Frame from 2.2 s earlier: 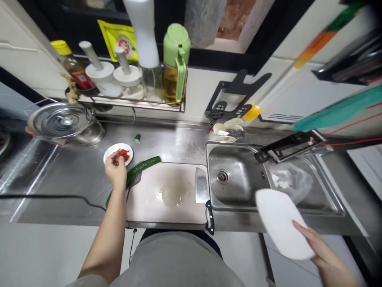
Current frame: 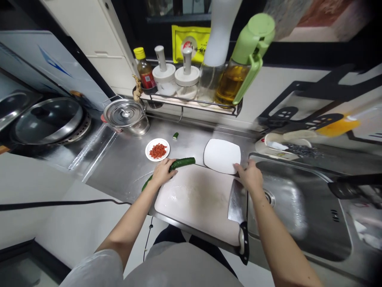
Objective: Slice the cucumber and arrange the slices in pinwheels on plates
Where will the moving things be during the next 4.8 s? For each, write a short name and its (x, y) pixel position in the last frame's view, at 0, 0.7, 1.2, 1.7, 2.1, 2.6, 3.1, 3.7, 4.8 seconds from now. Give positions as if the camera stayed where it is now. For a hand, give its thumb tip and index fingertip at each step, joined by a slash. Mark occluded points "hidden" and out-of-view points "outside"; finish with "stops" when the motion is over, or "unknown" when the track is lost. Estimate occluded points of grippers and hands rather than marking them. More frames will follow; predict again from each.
long green cucumber: (166, 169) (168, 175) (166, 187) (163, 191) (162, 193) (163, 192) stops
black-handled kitchen knife: (239, 213) (239, 213) (238, 213) (238, 214) (236, 216) (227, 207) (205, 200) (201, 198) (199, 197)
left hand: (176, 170)/(177, 159) (177, 177)/(180, 166) (177, 190)/(182, 180) (174, 193)/(179, 184) (188, 194)/(192, 185) (189, 192)/(198, 191) stops
right hand: (236, 164)/(247, 162) (245, 213)/(249, 213) (240, 221)/(246, 218) (240, 220)/(246, 221) (239, 219)/(239, 218) (227, 211)/(227, 209) (206, 208)/(207, 205) (203, 209)/(202, 203) (201, 212)/(199, 205)

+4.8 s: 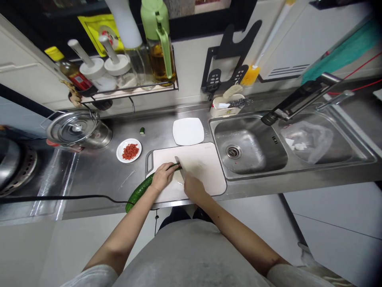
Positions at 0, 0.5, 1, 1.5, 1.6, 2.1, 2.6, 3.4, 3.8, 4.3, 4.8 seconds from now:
black-handled kitchen knife: (182, 171) (181, 171) (190, 170) (208, 171) (208, 171) (209, 175) (206, 167) (184, 172) (183, 171) (185, 176) (182, 174)
thin cucumber slice: hidden hidden hidden (189, 167) (189, 167) (184, 157) stops
left hand: (173, 171)/(179, 166) (173, 170)/(179, 166) (173, 169)/(176, 161) (191, 169)/(190, 164) (191, 170)/(191, 165) (182, 156)/(184, 156) (176, 158)/(177, 157) (173, 170)/(178, 166) stops
right hand: (187, 181)/(184, 178) (185, 180)/(183, 175) (194, 176)/(193, 173) (212, 172)/(207, 166) (211, 172)/(207, 166) (218, 177)/(212, 171) (213, 174)/(210, 171) (188, 179)/(186, 175) (187, 179)/(186, 175) (190, 186)/(188, 185) (186, 183)/(185, 181)

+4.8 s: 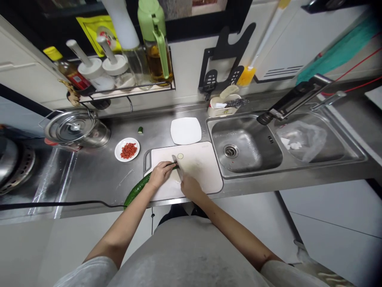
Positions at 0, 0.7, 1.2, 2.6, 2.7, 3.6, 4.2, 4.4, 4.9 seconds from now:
black-handled kitchen knife: (180, 172) (178, 167) (200, 170) (206, 175) (205, 175) (183, 170) (181, 170) (180, 171) (182, 177)
thin cucumber slice: hidden hidden (187, 165) hidden hidden hidden hidden (180, 156) (180, 156)
left hand: (171, 169)/(176, 165) (171, 169)/(176, 165) (177, 160)/(178, 155) (184, 154)/(184, 155) (184, 153)/(184, 155) (171, 170)/(176, 165) stops
right hand: (183, 181)/(182, 179) (182, 177)/(182, 176) (209, 174)/(204, 166) (216, 179)/(211, 171) (216, 179)/(211, 171) (186, 176)/(187, 172) (184, 177)/(184, 172) (184, 179)/(184, 175) (186, 184)/(185, 182)

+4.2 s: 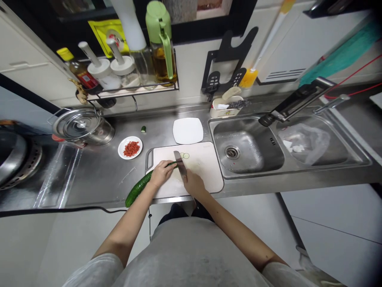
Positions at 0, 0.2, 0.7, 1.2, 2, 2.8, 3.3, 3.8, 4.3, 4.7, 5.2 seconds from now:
black-handled kitchen knife: (182, 169) (182, 170) (183, 175) (181, 172) (189, 168) (206, 173) (207, 173) (209, 171) (209, 169) (203, 165) (183, 169)
thin cucumber slice: hidden hidden hidden hidden hidden (191, 169) (194, 169) (191, 162) (187, 156) stops
left hand: (173, 168)/(178, 164) (173, 168)/(177, 164) (173, 168)/(177, 164) (172, 168)/(178, 164) (169, 162)/(170, 154) (191, 166)/(190, 165) (195, 168)/(195, 166) (188, 154)/(190, 156) (187, 151)/(188, 151) (174, 163)/(177, 160) (173, 167)/(177, 164)
right hand: (185, 176)/(185, 171) (185, 177)/(185, 174) (187, 183)/(186, 181) (183, 181)/(182, 177) (194, 175)/(192, 171) (215, 176)/(209, 167) (217, 175)/(212, 167) (219, 172)/(213, 165) (220, 172)/(215, 164) (205, 172)/(204, 175) (186, 175)/(185, 172)

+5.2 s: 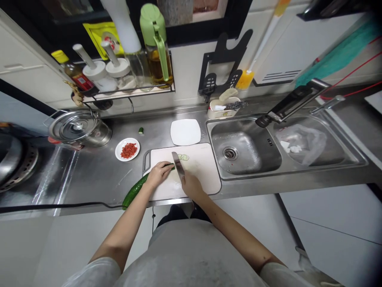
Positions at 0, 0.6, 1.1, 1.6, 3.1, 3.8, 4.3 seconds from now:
right hand: (184, 177)/(183, 173) (183, 178)/(182, 175) (183, 181)/(182, 178) (182, 184)/(180, 182) (181, 181)/(180, 178) (181, 181)/(179, 179) (179, 177)/(178, 176)

